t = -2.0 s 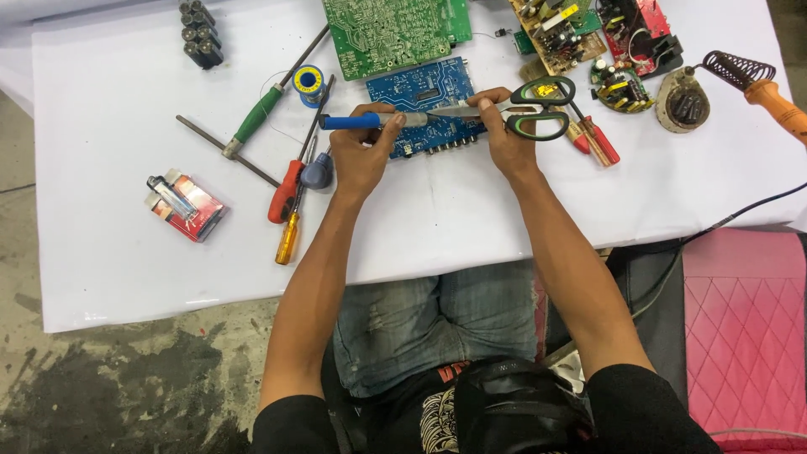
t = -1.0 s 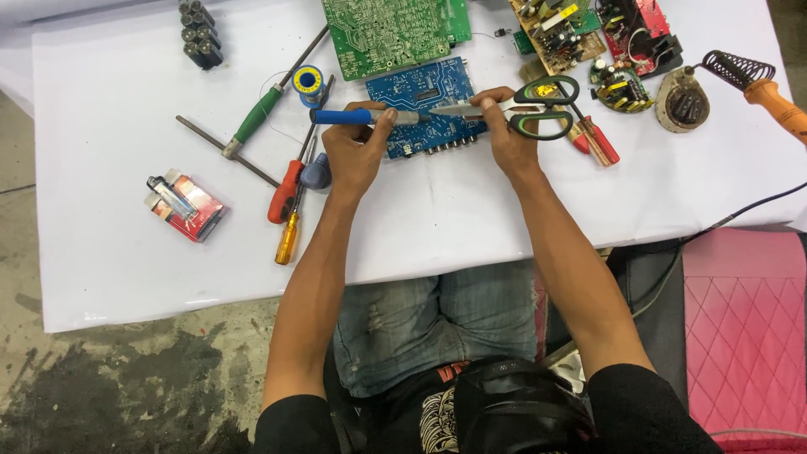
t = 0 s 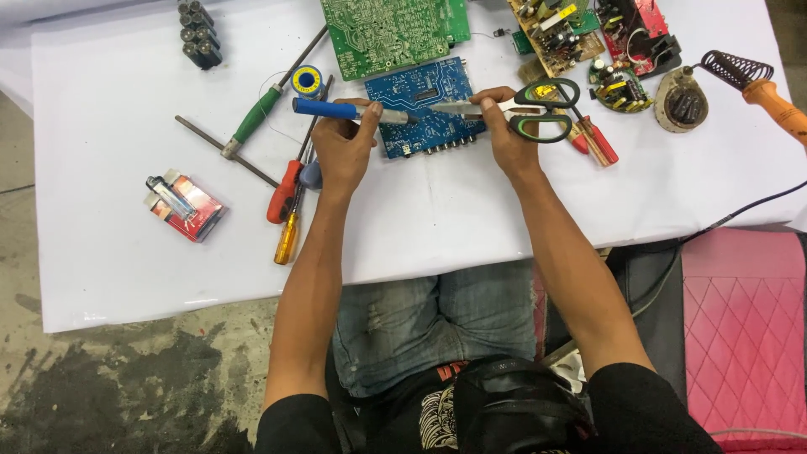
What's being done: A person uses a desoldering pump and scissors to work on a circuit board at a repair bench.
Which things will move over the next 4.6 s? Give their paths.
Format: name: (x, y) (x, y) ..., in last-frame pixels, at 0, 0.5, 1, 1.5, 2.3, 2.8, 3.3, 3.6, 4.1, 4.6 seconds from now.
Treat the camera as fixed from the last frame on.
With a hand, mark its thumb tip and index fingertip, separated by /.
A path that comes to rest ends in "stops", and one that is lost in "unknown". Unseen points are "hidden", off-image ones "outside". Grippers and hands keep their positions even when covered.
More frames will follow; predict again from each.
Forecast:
blue and gray desoldering pump: (352, 112) (342, 109) (343, 109) (357, 115) (363, 118) (367, 120) (367, 120) (366, 118) (367, 120) (383, 130)
black and green handled scissors: (507, 110) (500, 115) (491, 117) (491, 108) (478, 116) (481, 113) (502, 104) (505, 102) (512, 106) (498, 114)
left hand: (378, 105)/(374, 108) (367, 100)/(361, 99) (366, 100)/(358, 95) (380, 106)/(372, 95) (384, 107)/(373, 94) (390, 109)/(379, 96) (391, 108)/(377, 95) (389, 111)/(375, 98) (391, 111)/(378, 100) (413, 128)/(403, 117)
right hand: (485, 100)/(472, 100) (478, 105)/(465, 105) (469, 108)/(459, 105) (471, 102)/(469, 87) (456, 110)/(454, 93) (458, 107)/(456, 95) (481, 95)/(477, 83) (487, 94)/(481, 83) (500, 93)/(482, 94) (484, 103)/(465, 106)

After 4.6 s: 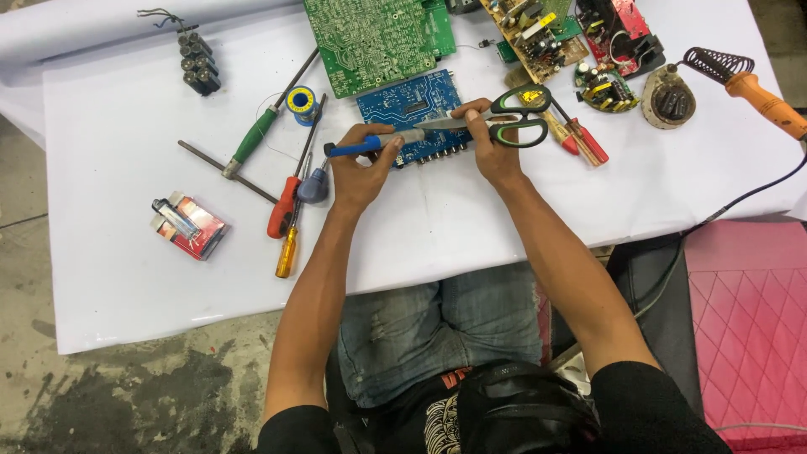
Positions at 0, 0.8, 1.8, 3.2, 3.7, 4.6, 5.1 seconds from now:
blue and gray desoldering pump: (375, 143) (369, 137) (351, 132) (314, 139) (340, 133) (360, 115) (367, 116)
black and green handled scissors: (485, 120) (487, 118) (510, 106) (461, 79) (474, 95) (466, 85) (462, 95)
left hand: (404, 138)/(393, 129) (395, 134)/(386, 125) (376, 127)/(369, 121) (329, 120)/(318, 117) (360, 116)/(349, 113) (377, 100)/(366, 93) (383, 105)/(373, 95)
right hand: (471, 111)/(453, 115) (473, 106)/(456, 108) (495, 95)/(479, 108) (447, 67)/(429, 79) (458, 86)/(444, 97) (453, 75)/(443, 70) (446, 87)/(439, 78)

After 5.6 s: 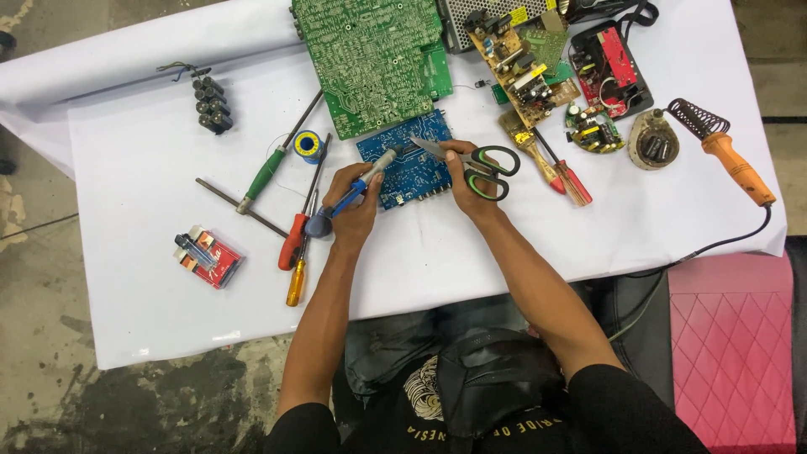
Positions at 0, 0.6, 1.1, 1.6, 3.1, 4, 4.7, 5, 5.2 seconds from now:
blue and gray desoldering pump: (362, 184) (358, 184) (359, 188) (367, 198) (361, 202) (353, 206) stops
black and green handled scissors: (463, 160) (489, 158) (486, 168) (477, 169) (466, 176) (453, 189) (453, 193) (462, 183) (455, 190)
left hand: (378, 172)/(369, 164) (375, 170)/(365, 163) (377, 177)/(369, 171) (387, 186)/(378, 181) (374, 184)/(366, 185) (363, 184)/(361, 188) stops
right hand: (450, 151)/(440, 144) (474, 146)/(461, 144) (470, 159)/(458, 161) (463, 160)/(453, 161) (455, 165)/(442, 163) (438, 178)/(429, 175) (436, 183)/(428, 182) (447, 172)/(434, 171) (439, 181)/(431, 179)

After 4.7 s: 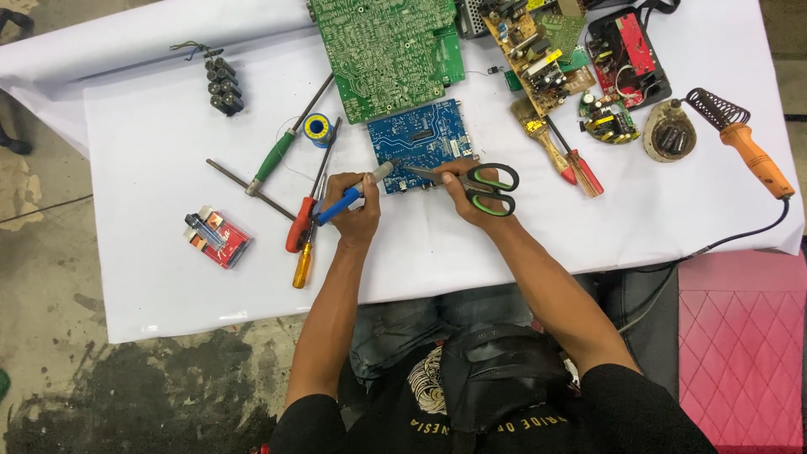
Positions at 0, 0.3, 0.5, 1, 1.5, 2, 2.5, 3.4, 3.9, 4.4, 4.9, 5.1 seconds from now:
blue and gray desoldering pump: (356, 193) (355, 191) (357, 193) (356, 192) (356, 190) (355, 187) (355, 187) (357, 186) (359, 186) (363, 183) (372, 184) (371, 183)
black and green handled scissors: (462, 182) (472, 171) (464, 179) (467, 170) (469, 168) (470, 173) (466, 173) (467, 169) (486, 162) (493, 161) (493, 162) (498, 156)
left hand: (366, 172)/(364, 176) (364, 169)/(362, 175) (368, 171)/(367, 178) (369, 172)/(367, 178) (368, 169)/(366, 174) (370, 166)/(365, 170) (367, 169)/(364, 173) (371, 167)/(367, 170) (377, 168)/(371, 170) (382, 167)/(375, 167) (394, 172)/(385, 169) (390, 171)/(382, 167)
right hand: (445, 171)/(437, 170) (456, 160)/(444, 159) (448, 169)/(440, 167) (450, 162)/(439, 159) (453, 158)/(442, 155) (454, 163)/(442, 162) (450, 165)/(440, 165) (453, 160)/(442, 158) (469, 150)/(456, 150) (481, 147)/(463, 152) (480, 147)/(462, 155) (489, 141)/(468, 148)

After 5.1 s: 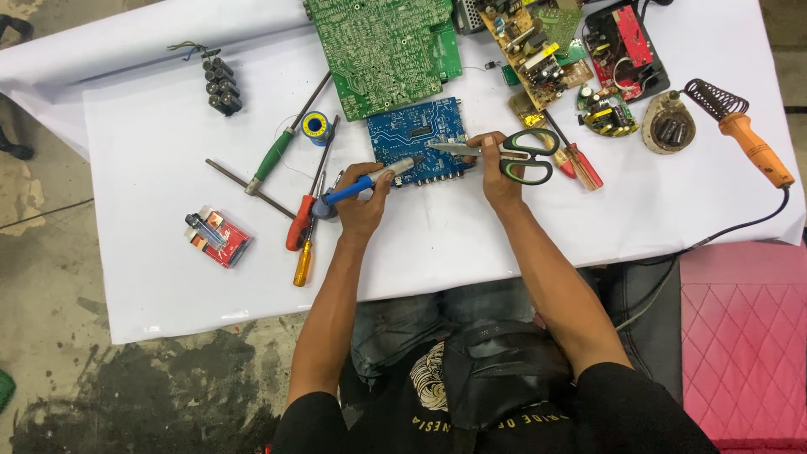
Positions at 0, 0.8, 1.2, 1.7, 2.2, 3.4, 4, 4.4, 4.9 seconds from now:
blue and gray desoldering pump: (369, 182) (380, 185) (375, 183) (364, 179) (355, 177) (357, 175) (351, 173) (357, 166) (366, 165)
black and green handled scissors: (496, 153) (503, 150) (498, 154) (491, 156) (456, 178) (458, 166) (449, 149) (444, 153) (456, 146)
left hand: (388, 169)/(380, 166) (403, 177)/(393, 169) (398, 173)/(386, 165) (384, 165)/(373, 161) (370, 160)/(361, 156) (373, 160)/(361, 153) (365, 158)/(354, 150) (372, 151)/(361, 143) (382, 150)/(370, 143)
right hand: (486, 138)/(466, 146) (492, 134)/(472, 141) (493, 135)/(474, 143) (477, 142)/(464, 146) (437, 173)/(428, 166) (442, 159)/(435, 149) (434, 137)/(427, 129) (426, 146)/(423, 137) (441, 135)/(435, 129)

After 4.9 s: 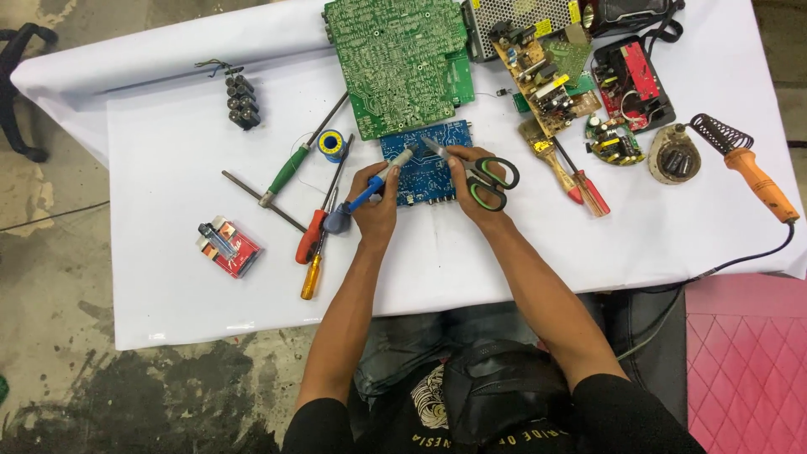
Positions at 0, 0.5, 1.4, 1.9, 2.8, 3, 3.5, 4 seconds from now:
black and green handled scissors: (468, 166) (478, 168) (483, 169) (484, 166) (477, 171) (470, 170) (472, 168) (482, 166)
right hand: (453, 156)/(448, 149) (463, 155)/(457, 150) (472, 155)/(463, 149) (472, 152)/(466, 145) (461, 160)/(454, 152) (454, 162)/(449, 154) (455, 158)/(449, 150) (467, 153)/(460, 147)

